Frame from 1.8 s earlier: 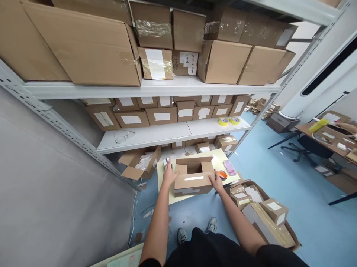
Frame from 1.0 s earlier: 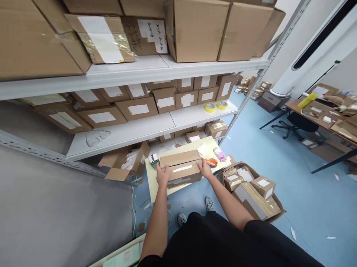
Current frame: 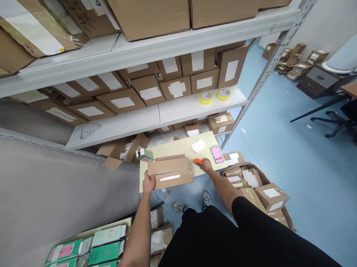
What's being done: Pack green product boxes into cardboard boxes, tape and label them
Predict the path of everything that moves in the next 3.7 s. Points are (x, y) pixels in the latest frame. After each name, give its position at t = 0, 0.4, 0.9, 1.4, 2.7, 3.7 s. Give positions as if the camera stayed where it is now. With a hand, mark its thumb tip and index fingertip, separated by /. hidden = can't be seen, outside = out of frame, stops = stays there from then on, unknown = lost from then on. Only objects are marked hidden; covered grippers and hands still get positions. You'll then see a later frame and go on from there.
cardboard shipping box: (170, 171) (165, 173) (180, 171) stops
orange and blue tape dispenser: (199, 163) (201, 160) (198, 159) (186, 165) (183, 166) (183, 166)
left hand: (154, 173)/(148, 170) (147, 175)/(144, 173) (163, 169)/(161, 166) (165, 170)/(158, 165) (172, 168)/(172, 163) (169, 166)/(171, 163)
right hand: (199, 166)/(201, 163) (201, 164)/(203, 162) (199, 164)/(196, 159) (186, 170)/(185, 166) stops

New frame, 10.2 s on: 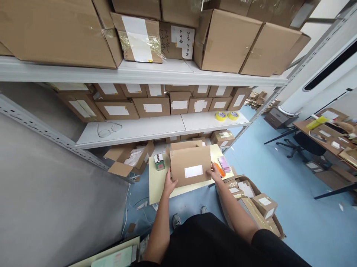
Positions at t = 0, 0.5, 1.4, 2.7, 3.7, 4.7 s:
cardboard shipping box: (190, 163) (191, 165) (190, 168) (201, 172) (193, 240) outside
left hand: (178, 179)/(169, 167) (175, 182)/(168, 170) (186, 183)/(183, 180) (200, 194)/(201, 194) outside outside
right hand: (208, 171)/(210, 162) (213, 178)/(212, 165) (205, 175)/(202, 167) (202, 160)/(199, 155) (183, 216)/(175, 210) outside

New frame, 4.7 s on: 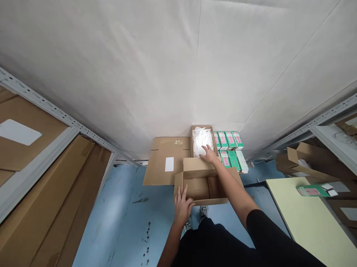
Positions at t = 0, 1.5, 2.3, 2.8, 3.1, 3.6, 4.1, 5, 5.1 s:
cardboard shipping box: (204, 185) (212, 189) (333, 228) outside outside outside stops
green product box: (315, 191) (315, 191) (315, 191) (315, 191) (315, 191) (315, 191) (308, 175) (351, 215) (346, 221)
bunch of white packing paper: (203, 151) (207, 185) (301, 218) (351, 243) (341, 229) (334, 219) stops
left hand: (193, 204)/(192, 205) (200, 204)/(200, 205) (289, 226)/(285, 224) (331, 233)/(327, 231) (318, 217)/(316, 216) (322, 182)/(328, 178) (312, 178)/(319, 171) outside outside/(356, 200)
right hand: (200, 156)/(202, 147) (213, 185)/(213, 177) (344, 239)/(350, 226) outside outside outside (333, 174)/(328, 173) outside outside

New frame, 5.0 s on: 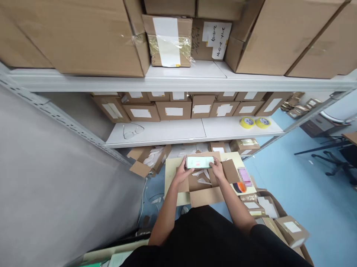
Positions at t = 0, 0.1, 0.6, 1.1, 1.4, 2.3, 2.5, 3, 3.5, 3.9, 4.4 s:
cardboard shipping box: (203, 177) (203, 177) (203, 177) (212, 176) (217, 186) outside outside outside outside outside outside
green product box: (200, 162) (203, 165) (207, 175) (210, 177) (217, 186) outside outside outside outside outside outside
bunch of white packing paper: (202, 177) (202, 177) (202, 177) (202, 177) hidden hidden hidden outside outside outside outside
left hand: (192, 167)/(185, 156) (194, 165)/(190, 159) (200, 174)/(197, 168) (202, 194)/(200, 190) (208, 202)/(207, 202) outside outside outside outside outside outside
right hand: (210, 162)/(211, 155) (214, 165)/(215, 158) (218, 169)/(219, 163) (220, 176)/(219, 167) (230, 183)/(226, 172) outside outside outside outside outside outside

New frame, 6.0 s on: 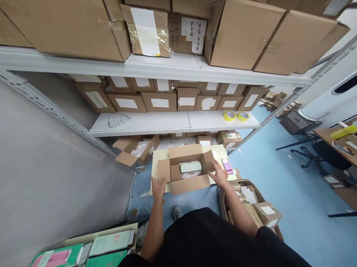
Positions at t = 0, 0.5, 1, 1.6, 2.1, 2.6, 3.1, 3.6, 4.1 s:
left hand: (163, 178)/(156, 173) (179, 197)/(178, 177) (175, 180)/(171, 172) (175, 158)/(167, 153) (170, 165)/(168, 161) (179, 163)/(169, 159) (182, 159)/(173, 154) stops
right hand: (209, 172)/(211, 161) (209, 169)/(212, 161) (206, 175)/(204, 171) (204, 169)/(210, 163) (204, 169)/(209, 165) (206, 170)/(207, 162) (206, 168)/(208, 160) (219, 167)/(220, 165) (218, 173)/(219, 172)

